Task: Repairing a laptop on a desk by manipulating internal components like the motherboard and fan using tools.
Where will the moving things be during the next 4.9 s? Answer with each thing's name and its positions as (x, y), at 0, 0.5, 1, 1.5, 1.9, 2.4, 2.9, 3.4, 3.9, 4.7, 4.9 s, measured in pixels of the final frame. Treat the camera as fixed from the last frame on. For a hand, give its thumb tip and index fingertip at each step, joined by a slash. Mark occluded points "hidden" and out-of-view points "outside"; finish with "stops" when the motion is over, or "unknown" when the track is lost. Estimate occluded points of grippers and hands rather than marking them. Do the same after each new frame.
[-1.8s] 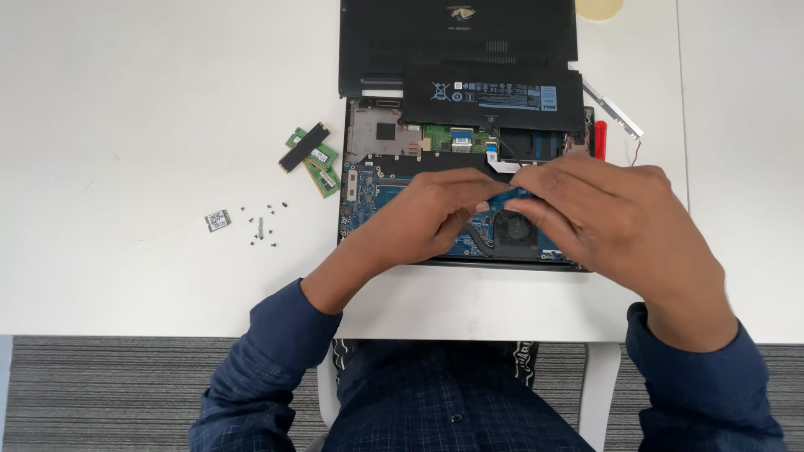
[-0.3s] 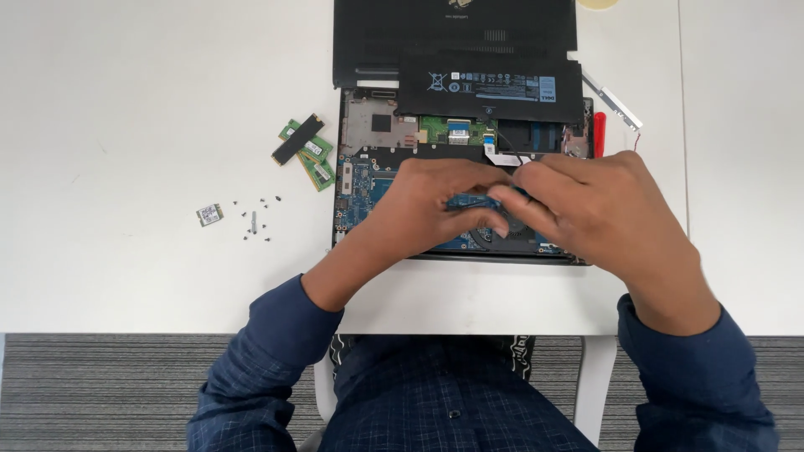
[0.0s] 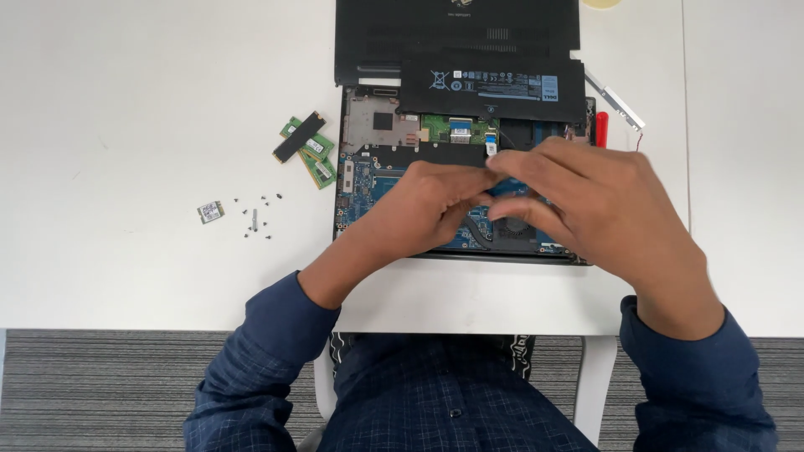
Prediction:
blue-handled screwdriver: (504, 190) (499, 189) (493, 189) (493, 199) (492, 208) (509, 199) (504, 183) (492, 183) (440, 189) stops
left hand: (470, 202)/(496, 185) (496, 213)/(502, 181) (506, 217)/(500, 180) (499, 228)/(505, 197) (487, 216)/(500, 198) (490, 213)/(508, 187) (495, 206)/(504, 175) (479, 209)/(487, 174) (437, 213)/(450, 177) (437, 212)/(448, 182) (439, 215)/(449, 185)
right hand: (496, 220)/(519, 179) (492, 207)/(523, 186) (517, 200)/(508, 161) (480, 196)/(534, 204) (496, 227)/(493, 190) (486, 205)/(533, 203) (513, 202)/(513, 161) (471, 207)/(489, 170) (441, 198)/(442, 161) (440, 201)/(438, 169) (440, 201)/(439, 169)

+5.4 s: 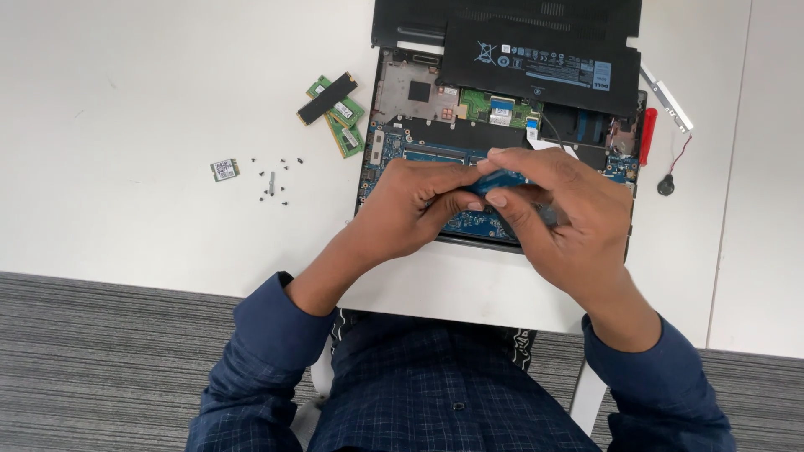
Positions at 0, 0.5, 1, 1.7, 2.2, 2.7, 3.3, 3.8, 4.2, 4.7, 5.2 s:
blue-handled screwdriver: (492, 182) (499, 169) hidden hidden hidden (466, 170) (473, 185) stops
left hand: (482, 204)/(495, 169) (460, 198)/(466, 194) (451, 205)/(454, 207) (461, 203)/(458, 199) (446, 203)/(446, 202) (459, 195)/(455, 192) (463, 202)/(462, 192) (463, 203)/(453, 191) (466, 207)/(442, 196) (463, 203)/(451, 195) (461, 210)/(454, 198)
right hand: (488, 193)/(495, 157) (470, 172)/(466, 168) (494, 178)/(501, 224) (483, 163)/(494, 211) (480, 214)/(518, 227) (457, 172)/(464, 137) (476, 189)/(472, 162) (466, 200)/(468, 160) (476, 189)/(484, 161) (486, 181)/(488, 156) (477, 190)/(500, 165)

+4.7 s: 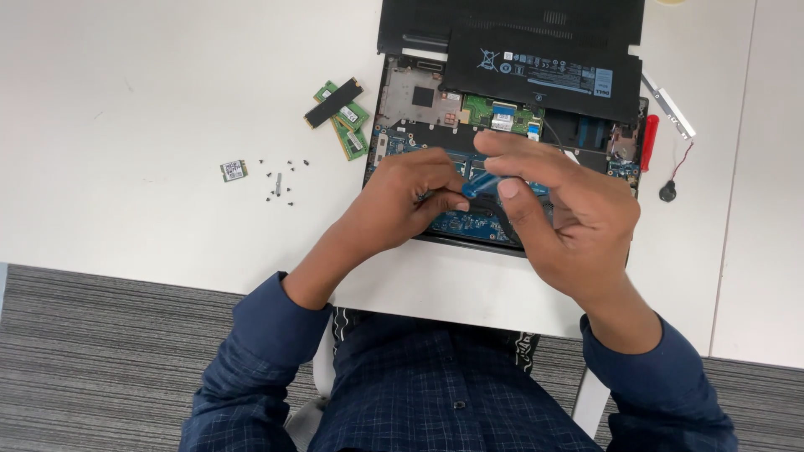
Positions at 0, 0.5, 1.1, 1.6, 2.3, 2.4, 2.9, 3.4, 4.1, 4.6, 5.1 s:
blue-handled screwdriver: (479, 185) (474, 185) (491, 183) (559, 183) (580, 183) (584, 181) (573, 181) (563, 181) stops
left hand: (469, 206)/(457, 198) (466, 212)/(460, 200) (446, 207)/(456, 189) (442, 207)/(436, 207) (463, 207)/(456, 201) (463, 200)/(457, 198) (480, 170)/(477, 184) (488, 191)/(492, 188) (493, 193)/(502, 191) (506, 194)/(515, 186) (509, 193)/(517, 189)
right hand: (493, 184)/(495, 159) (484, 193)/(507, 168) (486, 194)/(498, 168) (577, 182)/(601, 156) (603, 181)/(632, 158) (606, 181)/(637, 152) (590, 175)/(613, 149) (576, 178)/(594, 156) (577, 177)/(595, 152) (581, 174)/(600, 148) (580, 174)/(601, 149)

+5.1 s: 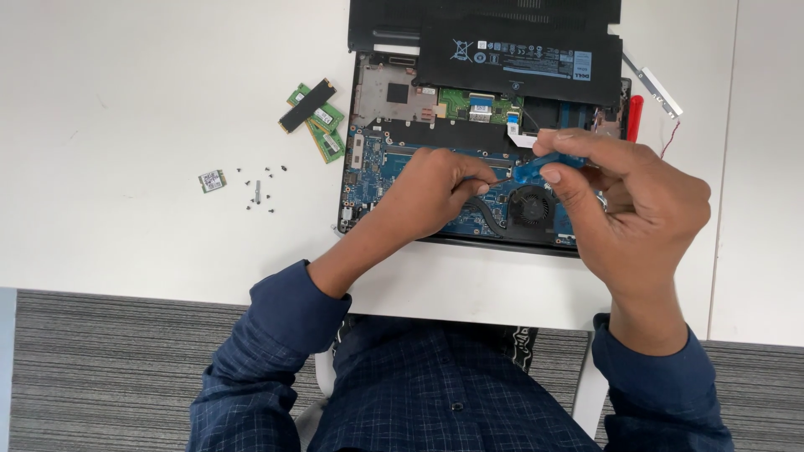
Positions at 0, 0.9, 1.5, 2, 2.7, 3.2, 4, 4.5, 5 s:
blue-handled screwdriver: (530, 171) (511, 181) (521, 179) (530, 178) (524, 183) (516, 188) (524, 186) stops
left hand: (488, 189)/(496, 184) (498, 198)/(507, 182) (524, 196)/(509, 176) (517, 188)/(525, 164) (513, 189)/(512, 178) (512, 198)/(506, 194) (518, 202)/(502, 187) (518, 203)/(508, 187) (518, 199)/(512, 183)
right hand: (545, 165)/(563, 138) (514, 183)/(533, 160) (512, 187)/(528, 161) (516, 194)/(525, 147) (511, 197)/(517, 163) (528, 182)/(518, 163) (519, 199)/(540, 175) (518, 197)/(527, 161) (516, 198)/(526, 171)

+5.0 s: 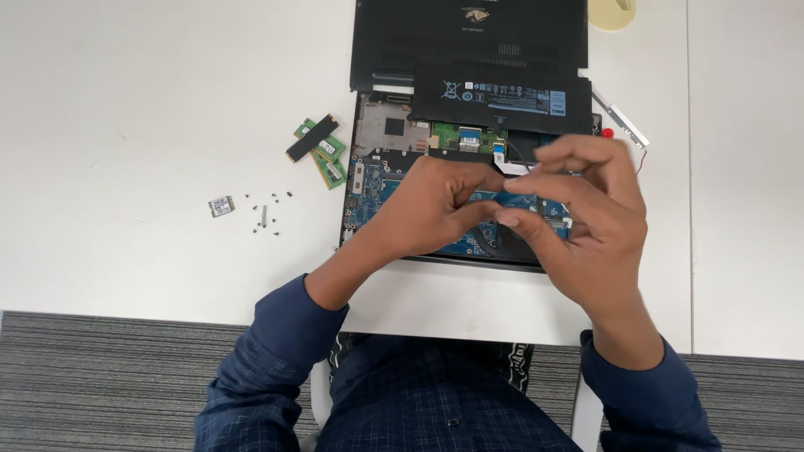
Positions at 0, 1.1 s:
blue-handled screwdriver: (510, 198) (528, 193)
left hand: (506, 212)/(501, 197) (470, 216)/(471, 215)
right hand: (504, 210)/(512, 184) (528, 198)/(528, 166)

